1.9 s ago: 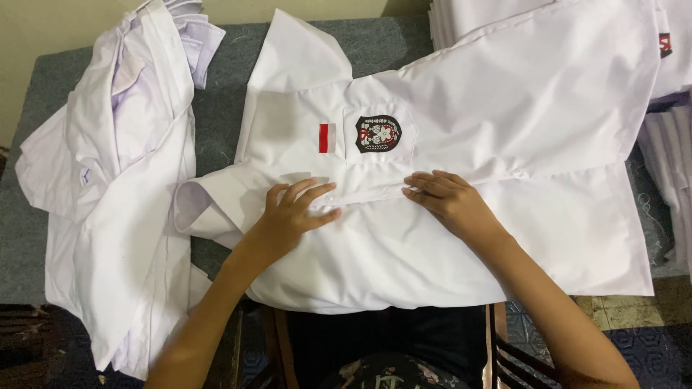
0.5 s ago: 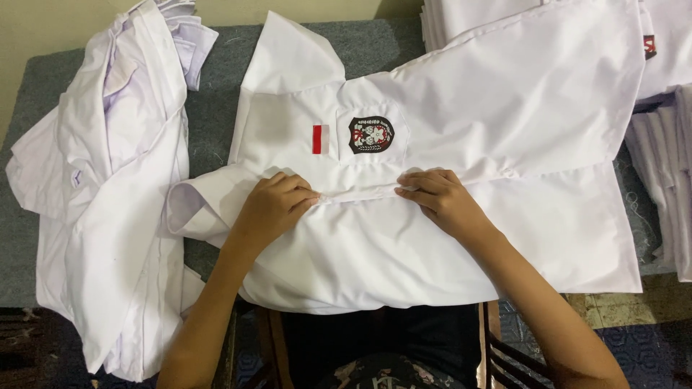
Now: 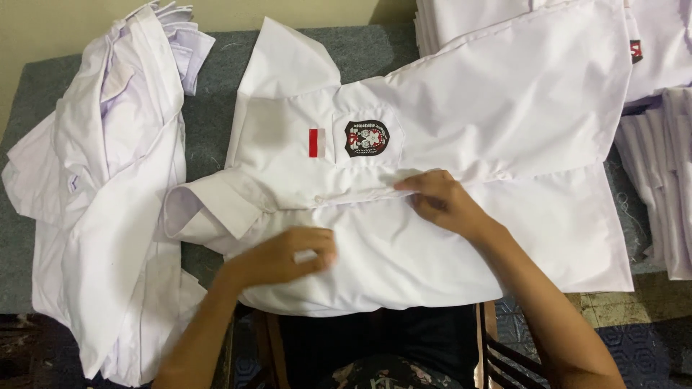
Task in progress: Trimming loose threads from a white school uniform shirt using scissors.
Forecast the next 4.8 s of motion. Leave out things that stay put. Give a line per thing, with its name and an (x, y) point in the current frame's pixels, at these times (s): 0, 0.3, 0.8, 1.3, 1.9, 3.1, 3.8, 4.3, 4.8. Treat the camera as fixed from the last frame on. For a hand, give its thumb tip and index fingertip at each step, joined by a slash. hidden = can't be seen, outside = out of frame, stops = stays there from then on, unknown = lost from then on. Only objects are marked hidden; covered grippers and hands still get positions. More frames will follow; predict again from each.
white uniform shirt with crest and flag patch: (409, 170) (408, 172) (408, 176) (414, 174) (415, 174) (407, 174) (401, 174) (395, 168) (393, 168)
pink and black thread snips: hidden hidden hidden (648, 236) (523, 235) (350, 188) (339, 175) (342, 170) (335, 194)
left hand: (329, 261)/(326, 266) (445, 313)/(453, 308) (560, 299)/(587, 258) (545, 218)/(548, 236) (504, 192)/(499, 199) (313, 215)/(320, 209) (307, 204)/(306, 200) (291, 189)/(294, 183) (303, 201)/(306, 189)
right hand: (412, 197)/(396, 191) (522, 170)/(512, 154) (620, 196)/(600, 186) (654, 198)/(620, 190) (505, 228)/(516, 213) (346, 198)/(346, 187) (330, 191)/(331, 186) (334, 183)/(333, 182) (328, 203)/(327, 193)

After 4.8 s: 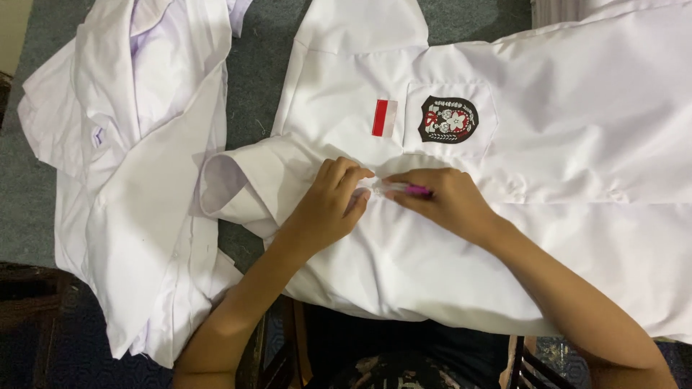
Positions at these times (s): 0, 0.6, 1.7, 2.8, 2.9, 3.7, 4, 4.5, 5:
pink and black thread snips: (404, 188) (404, 186) (405, 161) (406, 196) (406, 197) (409, 194) (414, 189) (408, 193) (415, 184)
left hand: (367, 193)/(373, 178) (376, 199)/(378, 186) (376, 197)/(373, 188) (376, 200)/(372, 193) (376, 200)/(372, 193) (378, 201)/(372, 192) (377, 201)/(371, 192) (377, 199)/(373, 189) (377, 199)/(375, 185)
right hand: (395, 198)/(393, 184) (393, 195)/(394, 185) (407, 161)/(412, 167) (402, 206)/(406, 197) (402, 207)/(406, 197) (403, 202)/(407, 197) (407, 198)/(410, 191) (403, 203)/(405, 198) (409, 196)/(410, 187)

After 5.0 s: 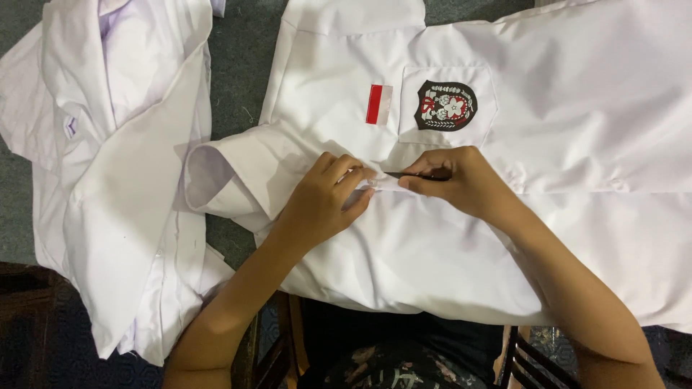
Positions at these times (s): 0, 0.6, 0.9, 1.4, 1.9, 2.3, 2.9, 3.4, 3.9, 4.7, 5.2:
white uniform shirt with crest and flag patch: (489, 161) (498, 165) (496, 165) (497, 163) (502, 166) (505, 167) (513, 170) (517, 171) (509, 171) (501, 166) (506, 172)
pink and black thread snips: (411, 175) (426, 150) (391, 189) (534, 187) (636, 278) outside outside outside hidden hidden hidden
left hand: (372, 191)/(369, 177) (382, 219)/(376, 218) (344, 174)/(357, 180) (373, 194)/(374, 187) (375, 190)/(394, 184) (398, 181)/(388, 189) (597, 372)/(608, 345) (672, 264)/(637, 246) (637, 371)/(647, 372) (406, 236)/(412, 205) (375, 237)/(374, 242)
right hand: (405, 187)/(406, 178) (411, 166)/(418, 160) (382, 195)/(382, 184) (504, 186)/(520, 185) (607, 274)/(608, 281) outside outside outside outside (440, 206)/(429, 192) (417, 220)/(408, 207)

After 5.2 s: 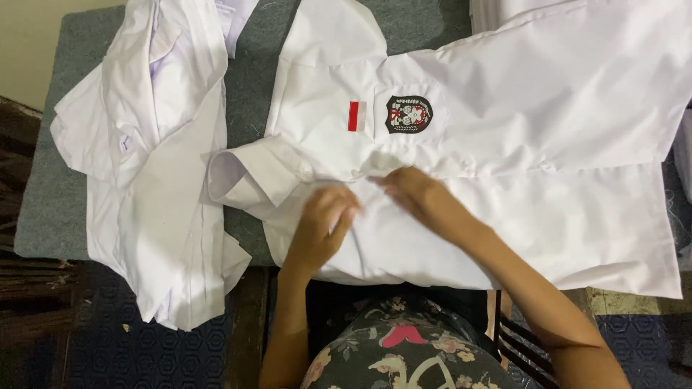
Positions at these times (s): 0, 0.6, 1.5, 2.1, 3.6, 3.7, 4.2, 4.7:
left hand: (354, 209)/(356, 216) (343, 185)/(350, 165) (342, 188)/(348, 166) (410, 173)/(408, 169) (408, 156)/(407, 168) (408, 158)/(409, 166) (412, 157)/(411, 162) (410, 164)/(409, 165)
right hand: (385, 193)/(379, 184) (429, 223)/(413, 211) (360, 262)/(354, 253) (424, 170)/(429, 167) (411, 179)/(415, 171) (412, 178)/(417, 170) (411, 176)/(418, 171) (411, 176)/(419, 178)

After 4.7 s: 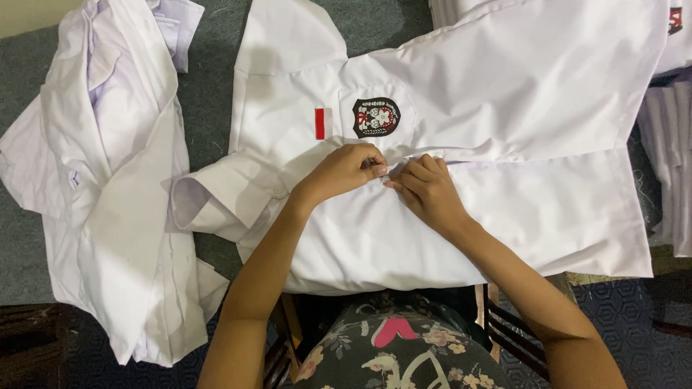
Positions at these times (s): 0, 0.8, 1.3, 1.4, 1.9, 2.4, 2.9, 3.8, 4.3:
left hand: (384, 172)/(384, 172) (376, 170)/(381, 173) (378, 177)/(382, 172) (380, 178)/(383, 173) (381, 184)/(381, 175) (380, 193)/(379, 174) (377, 189)/(376, 173) (376, 182)/(374, 176) (373, 180)/(371, 186)
right hand: (387, 184)/(394, 184) (389, 181)/(393, 180) (390, 180)/(395, 174) (390, 179)/(398, 169) (391, 177)/(392, 175) (392, 180)/(395, 177) (384, 184)/(391, 175) (383, 177)/(383, 179) (390, 171)/(388, 175)

